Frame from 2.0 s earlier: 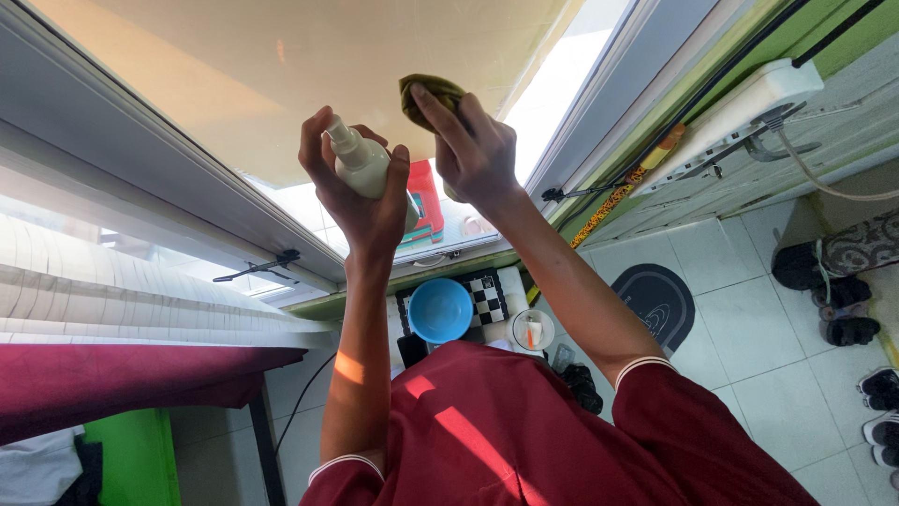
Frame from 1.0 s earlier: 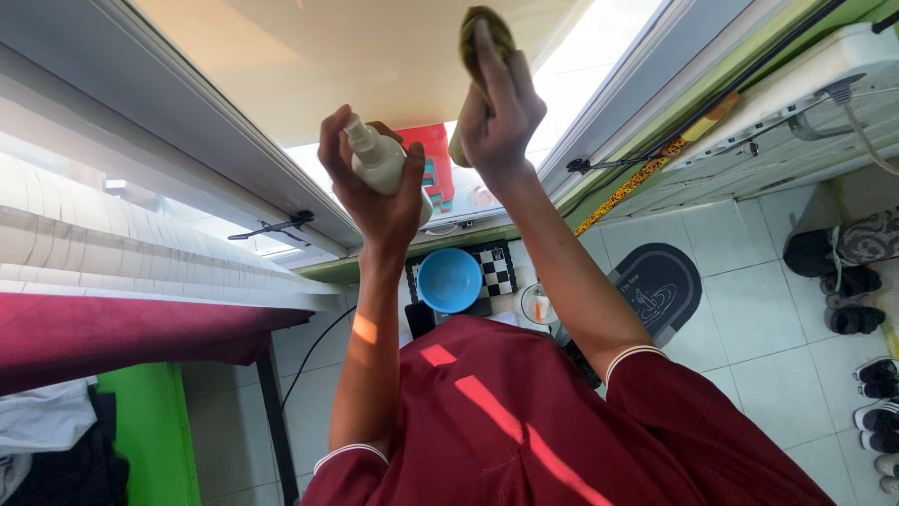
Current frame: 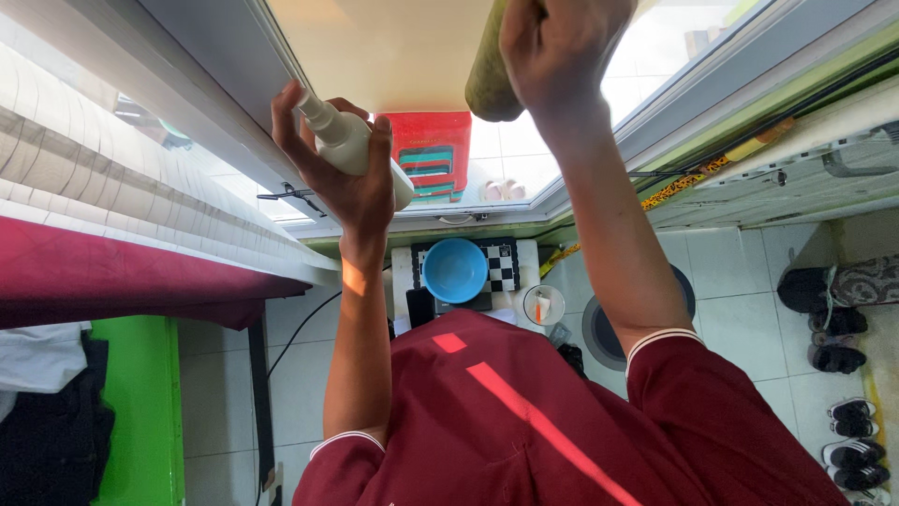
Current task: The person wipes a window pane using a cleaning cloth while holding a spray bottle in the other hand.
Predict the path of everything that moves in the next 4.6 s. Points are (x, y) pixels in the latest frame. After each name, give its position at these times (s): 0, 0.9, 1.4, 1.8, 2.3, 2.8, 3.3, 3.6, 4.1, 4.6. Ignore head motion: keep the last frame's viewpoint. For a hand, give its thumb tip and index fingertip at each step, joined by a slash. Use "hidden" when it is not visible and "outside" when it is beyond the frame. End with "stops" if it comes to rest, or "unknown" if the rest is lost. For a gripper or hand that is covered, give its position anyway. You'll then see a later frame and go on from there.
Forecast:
white spray bottle: (348, 145) (347, 132) (305, 127) (294, 123) (287, 138) (272, 125) (231, 96) (222, 81) (221, 61) (253, 68)
olive green cleaning cloth: (494, 70) outside (392, 25) (415, 71) (336, 61) outside (292, 23) (295, 26) outside outside
left hand: (383, 120)/(299, 94) (387, 111)/(300, 75) (345, 106)/(250, 73) (334, 102)/(239, 67) (324, 111)/(227, 82) (313, 104)/(215, 68) (277, 83)/(165, 24) (273, 69)/(176, 7) (273, 59)/outside (295, 61)/outside
right hand: outside/(527, 12) (406, 7)/outside outside (430, 85)/(393, 55) (348, 75)/(309, 46) outside (279, 31)/outside (279, 40)/(277, 8) outside outside

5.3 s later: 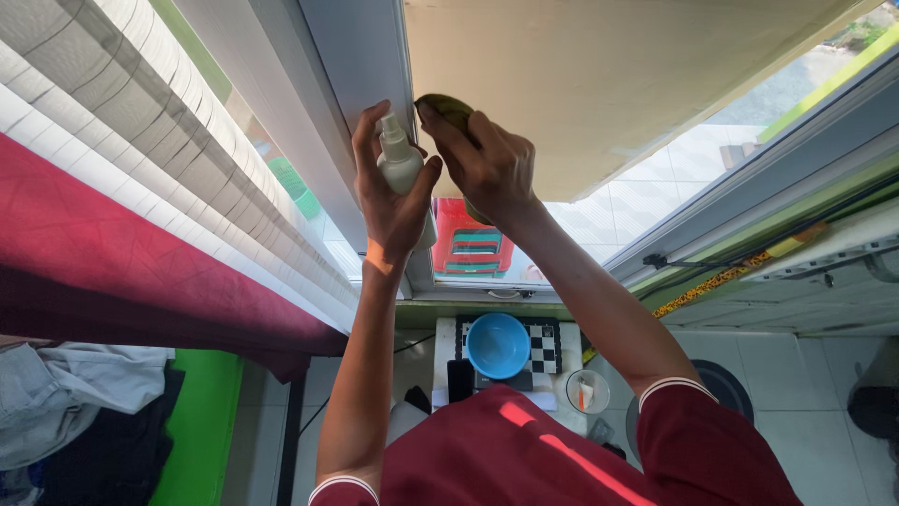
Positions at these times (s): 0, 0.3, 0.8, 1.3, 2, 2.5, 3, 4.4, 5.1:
white spray bottle: (402, 169) (407, 175) (412, 183) (411, 185) (410, 186) (410, 187) (419, 182) (427, 166) (418, 158)
olive green cleaning cloth: (449, 119) (466, 107) (501, 126) (510, 157) (512, 167) (512, 172) (484, 175) (483, 146) (460, 152)
left hand: (433, 163)/(381, 105) (439, 168)/(387, 109) (443, 169)/(386, 116) (442, 169)/(388, 121) (439, 173)/(387, 128) (439, 173)/(387, 127) (445, 167)/(396, 123) (456, 154)/(412, 110) (450, 153)/(412, 108)
right hand: (435, 129)/(424, 103) (443, 110)/(443, 85) (477, 126)/(481, 101) (488, 162)/(491, 145) (493, 173)/(493, 157) (491, 178)/(492, 162) (468, 184)/(464, 165) (468, 149)/(467, 130) (447, 156)/(448, 145)

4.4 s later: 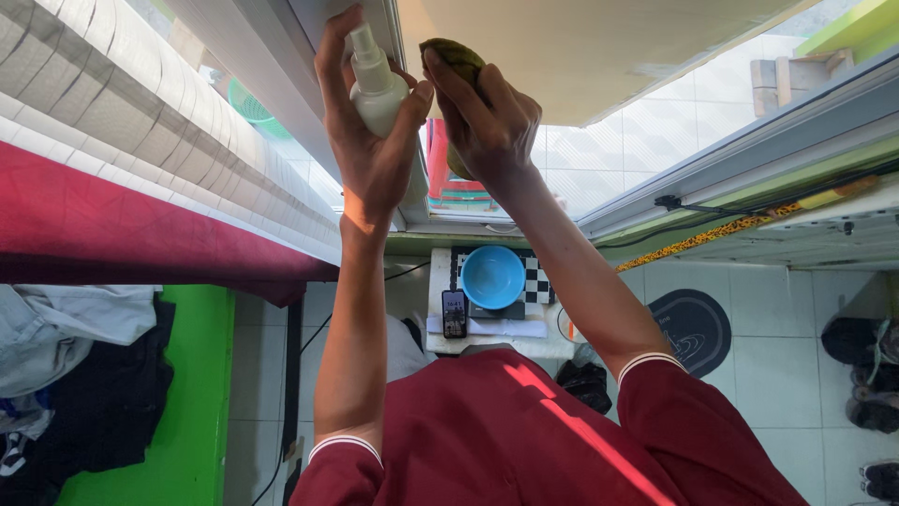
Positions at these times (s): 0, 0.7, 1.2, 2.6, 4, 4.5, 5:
white spray bottle: (381, 105) (372, 92) (368, 118) (413, 144) (396, 141) (391, 132) (440, 149)
olive green cleaning cloth: (455, 76) (431, 81) (424, 91) (508, 114) (437, 73) (445, 12) (544, 128)
left hand: (419, 89)/(352, 26) (414, 85)/(358, 21) (405, 115)/(362, 55) (444, 131)/(392, 86) (426, 136)/(383, 80) (426, 128)/(384, 74) (474, 147)/(440, 90)
right hand: (437, 80)/(433, 54) (416, 86)/(416, 72) (407, 98)/(405, 76) (502, 105)/(500, 87) (434, 77)/(413, 45) (436, 1)/outside (560, 96)/(567, 78)

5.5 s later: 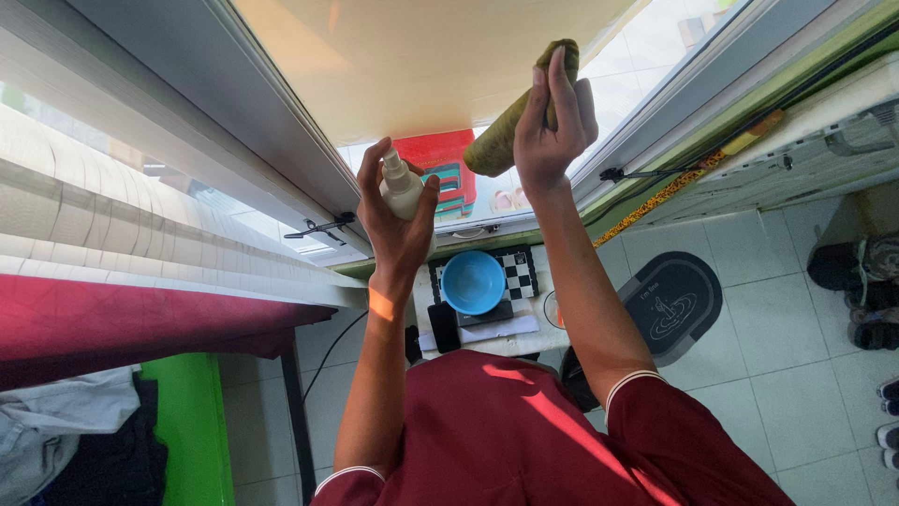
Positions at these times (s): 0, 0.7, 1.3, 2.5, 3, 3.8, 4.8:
white spray bottle: (403, 194) (399, 207) (417, 195) (493, 200) (543, 224) (540, 222) (524, 199)
olive green cleaning cloth: (520, 115) (433, 145) (521, 148) (537, 243) (531, 292) (581, 215) (635, 165)
left hand: (436, 177)/(386, 138) (428, 191)/(379, 149) (448, 187)/(400, 139) (518, 194)/(500, 160) (572, 224)/(533, 181) (557, 221)/(533, 177) (543, 203)/(513, 150)
right hand: (536, 75)/(552, 49) (429, 153)/(416, 135) (529, 113)/(536, 96) (537, 221)/(542, 206) (531, 234)/(533, 215) (616, 193)/(589, 199) (637, 159)/(642, 149)

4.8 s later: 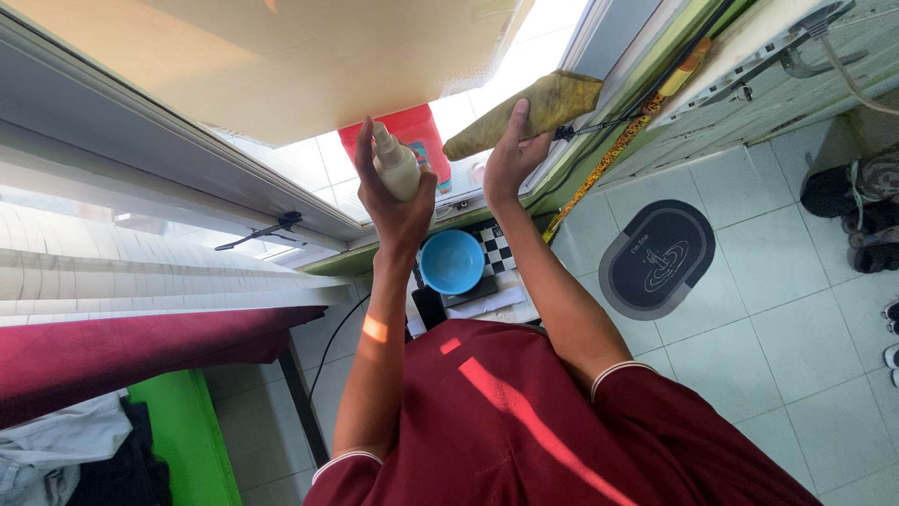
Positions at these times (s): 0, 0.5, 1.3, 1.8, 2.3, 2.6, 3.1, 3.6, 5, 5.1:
white spray bottle: (398, 169) (366, 156) (362, 147) (388, 145) (394, 144) (399, 142) (418, 133) (450, 132) (345, 156) (350, 154)
olive green cleaning cloth: (527, 112) (431, 108) (433, 86) (523, 79) (521, 113) (530, 75) (500, 89) (512, 158) (481, 83) (480, 71)
left hand: (424, 169)/(365, 120) (394, 155)/(325, 106) (390, 147)/(318, 89) (413, 147)/(352, 86) (419, 146)/(363, 87) (425, 146)/(368, 84) (444, 137)/(384, 75) (471, 139)/(444, 69) (375, 152)/(306, 105) (380, 151)/(310, 97)
right hand: (523, 105)/(533, 94) (441, 119)/(438, 91) (444, 93)/(445, 60) (518, 71)/(523, 64) (510, 116)/(536, 88) (529, 79)/(550, 45) (493, 93)/(507, 60) (519, 164)/(528, 135) (460, 111)/(425, 94) (467, 98)/(434, 69)

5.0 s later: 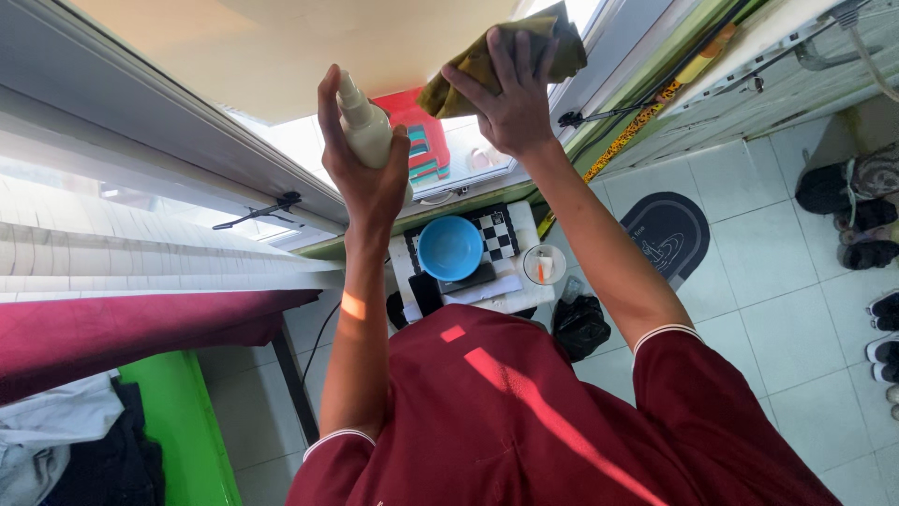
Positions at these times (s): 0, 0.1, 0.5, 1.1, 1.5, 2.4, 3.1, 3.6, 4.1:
white spray bottle: (368, 134) (374, 132) (374, 129) (356, 136) (361, 137) (381, 133) (377, 129) (379, 133) (392, 131)
olive green cleaning cloth: (506, 63) (507, 50) (529, 59) (479, 103) (510, 59) (526, 79) (485, 84) (528, 38) (498, 95)
left hand: (398, 131)/(332, 77) (403, 131)/(337, 69) (402, 126)/(340, 63) (385, 130)/(313, 81) (390, 132)/(319, 82) (408, 131)/(349, 66) (408, 125)/(340, 72) (406, 130)/(343, 72) (420, 125)/(356, 64)
right hand: (481, 92)/(448, 73) (490, 79)/(460, 46) (500, 77)/(531, 37) (448, 128)/(421, 113) (483, 88)/(450, 65) (509, 95)/(498, 64) (470, 113)/(447, 80) (516, 55)/(510, 9) (480, 115)/(477, 80)

